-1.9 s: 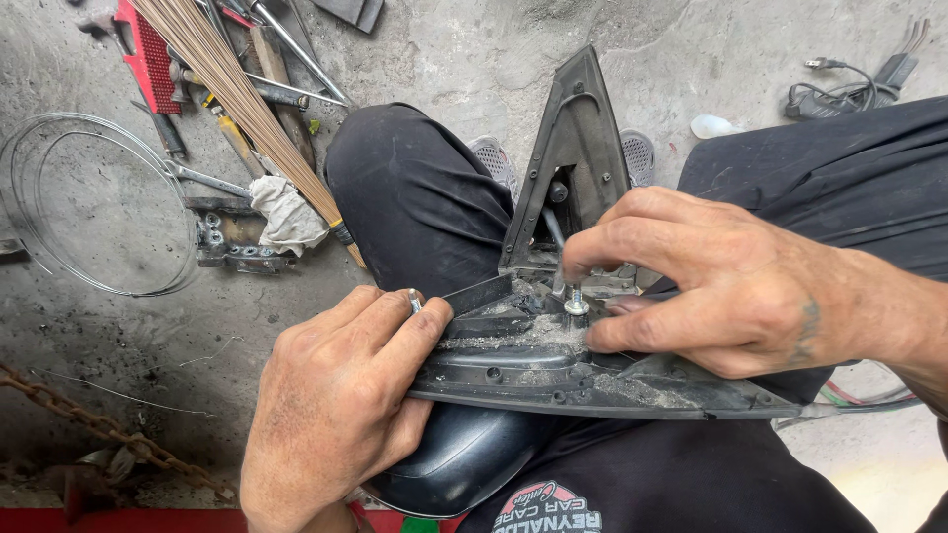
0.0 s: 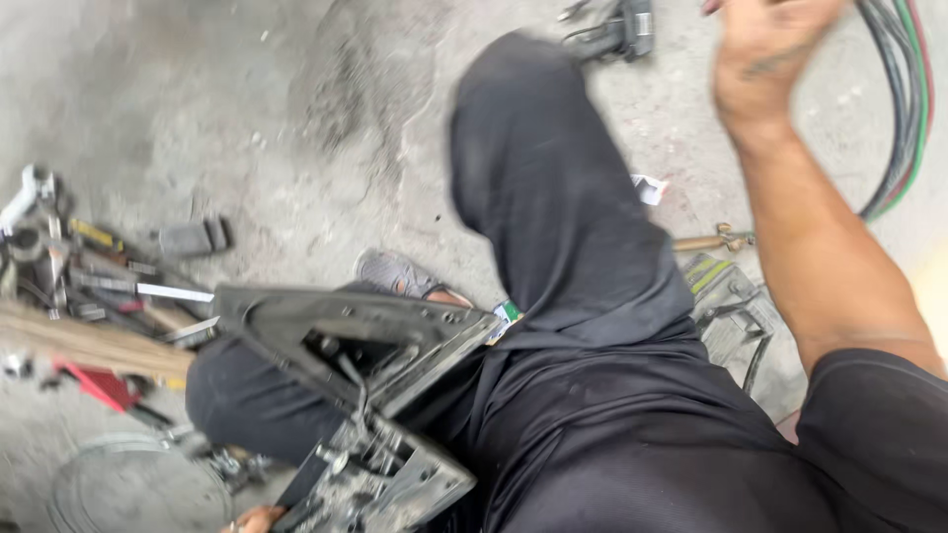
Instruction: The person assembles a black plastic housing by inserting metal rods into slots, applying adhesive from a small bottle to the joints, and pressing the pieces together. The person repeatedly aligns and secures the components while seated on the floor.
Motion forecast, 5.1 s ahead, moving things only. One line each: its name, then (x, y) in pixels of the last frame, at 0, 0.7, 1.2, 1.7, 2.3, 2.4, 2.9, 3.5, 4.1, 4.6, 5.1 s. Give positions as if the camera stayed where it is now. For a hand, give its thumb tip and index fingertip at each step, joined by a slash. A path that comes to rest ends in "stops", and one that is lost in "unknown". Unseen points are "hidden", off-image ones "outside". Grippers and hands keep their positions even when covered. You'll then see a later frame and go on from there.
black car side mirror assembly: (363, 474) (341, 490) (403, 483) (393, 461) (386, 459) stops
small white glue bottle: (519, 119) (519, 119) hidden hidden (457, 196) stops
left hand: outside/(296, 481) (295, 505)/(297, 480) outside/(295, 492) (337, 513)/(317, 448) (345, 493)/(320, 475) stops
right hand: outside (524, 128)/(539, 65) (489, 100)/(488, 65) unknown

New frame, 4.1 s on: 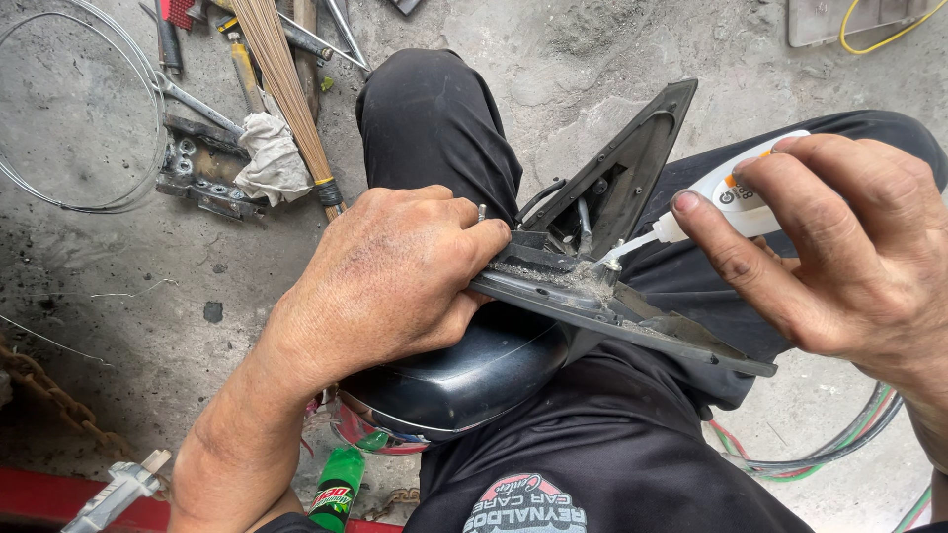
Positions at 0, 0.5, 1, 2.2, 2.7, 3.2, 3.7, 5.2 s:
black car side mirror assembly: (536, 299) (535, 300) (534, 299) (535, 307) (533, 306) (530, 306) (528, 307) (526, 315)
small white glue bottle: (738, 190) (739, 190) (741, 189) (731, 207) (721, 216) (715, 216) (723, 224) (726, 243)
left hand: (466, 287)/(467, 258) (470, 288)/(468, 261) (472, 293)/(468, 259) (459, 296)/(482, 246) (456, 300)/(491, 239) (451, 300)/(490, 237) (451, 296)/(487, 238) (437, 308)/(480, 239)
right hand: (735, 199)/(675, 197) (736, 194)/(680, 192) (743, 196)/(681, 190) (749, 213)/(671, 209) (702, 247)/(662, 226) (699, 246)/(660, 225) (696, 257)/(665, 238) (705, 277)/(667, 262)

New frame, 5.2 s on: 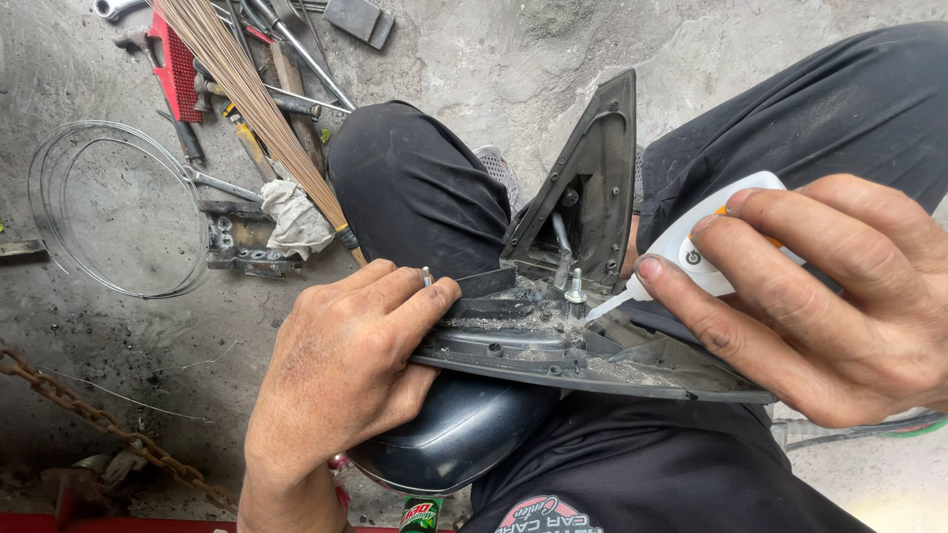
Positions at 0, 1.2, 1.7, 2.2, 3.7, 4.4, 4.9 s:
right hand: (696, 282)/(645, 277) (701, 289)/(653, 288) (702, 276)/(650, 281) (693, 287)/(649, 291) (704, 294)/(657, 291) stops

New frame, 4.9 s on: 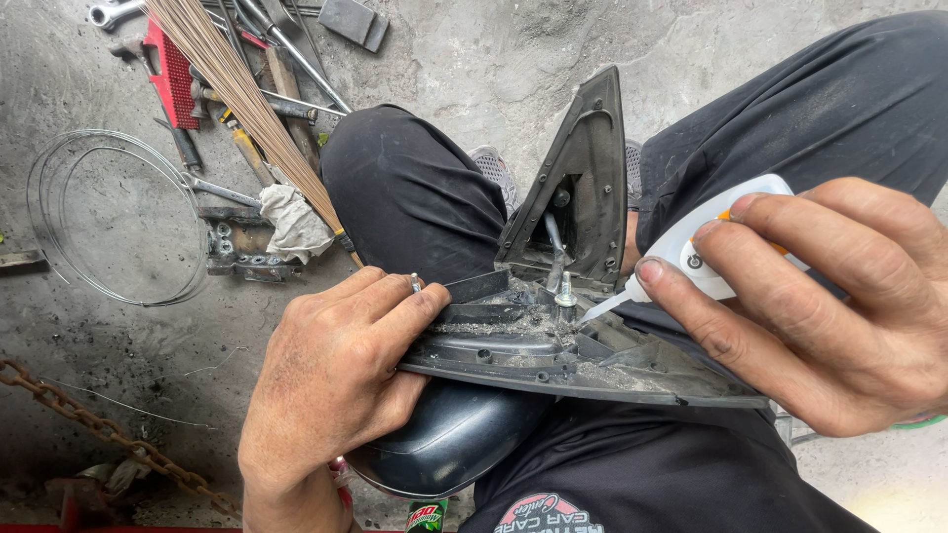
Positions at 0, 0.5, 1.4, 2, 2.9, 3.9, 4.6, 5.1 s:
small white glue bottle: (714, 243) (715, 245) (688, 250) (691, 245) (680, 247) (685, 242) (681, 241) (694, 238)
right hand: (707, 273)/(653, 280) (705, 283)/(657, 285) (681, 302)/(634, 284) (683, 280)/(634, 280) (674, 284)/(623, 277) (681, 279)/(631, 275) (682, 275)/(629, 265) (678, 271)/(639, 258)

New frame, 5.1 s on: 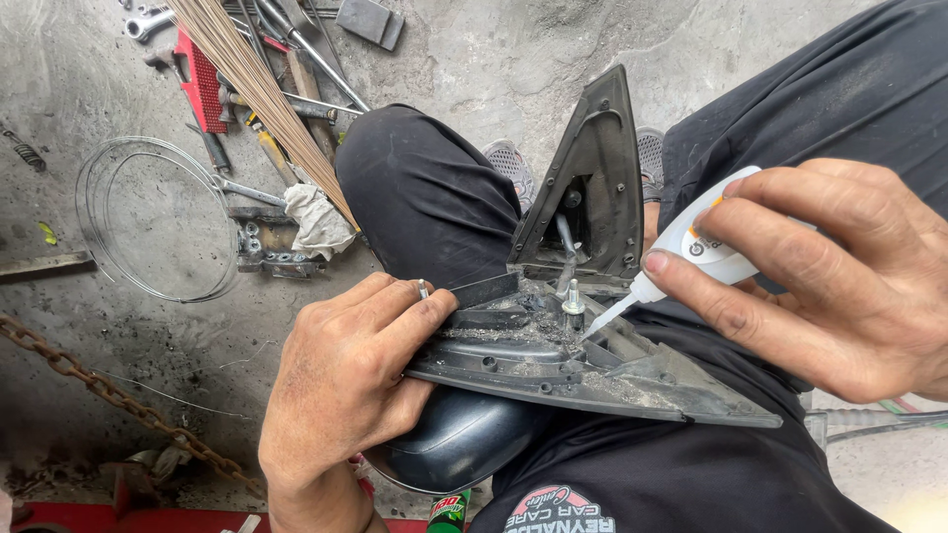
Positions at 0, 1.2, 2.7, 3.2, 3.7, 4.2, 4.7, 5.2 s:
black car side mirror assembly: (510, 361) (506, 364) (500, 383) (489, 381) (478, 394) (478, 280) (489, 229) (504, 231)
left hand: (420, 371)/(447, 295) (416, 370)/(443, 297) (421, 394)/(430, 321) (410, 392)/(421, 327) (381, 427)/(380, 350) (400, 395)/(370, 327) (552, 343)/(539, 259) (494, 217)/(434, 137)

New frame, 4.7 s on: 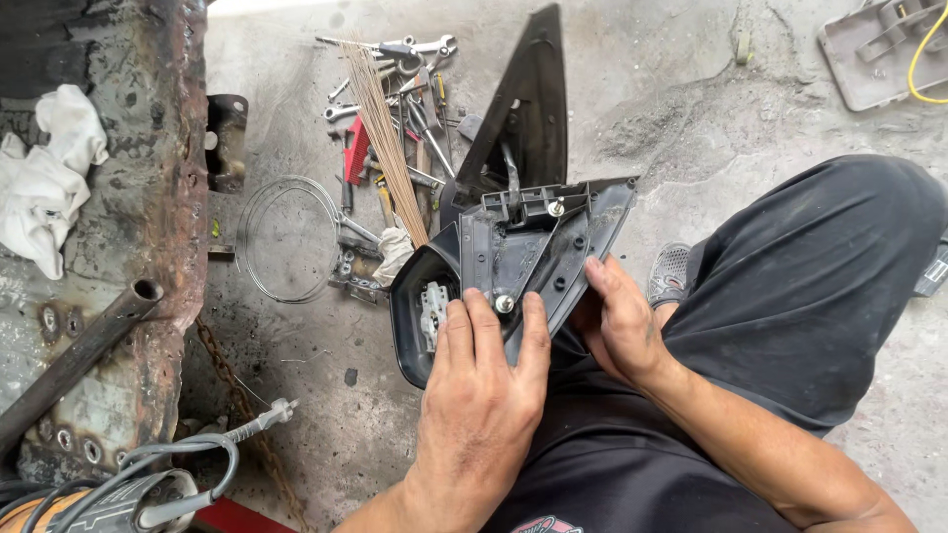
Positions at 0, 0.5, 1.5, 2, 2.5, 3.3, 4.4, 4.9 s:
black car side mirror assembly: (504, 274) (524, 295) (522, 300) (484, 277) (521, 263) (510, 294) (511, 287) (510, 285)
left hand: (524, 361)/(524, 288) (506, 262)/(478, 201) (506, 315)/(472, 226) (474, 310)/(435, 214) (506, 286)/(471, 203) (455, 239)/(460, 235) (481, 226)/(431, 181) (446, 285)/(496, 253)
right hand: (595, 266)/(560, 250) (619, 258)/(580, 254) (633, 300)/(599, 276) (582, 261)/(560, 239) (608, 250)/(594, 238) (613, 275)/(601, 246) (622, 285)/(609, 255) (624, 285)/(615, 258)

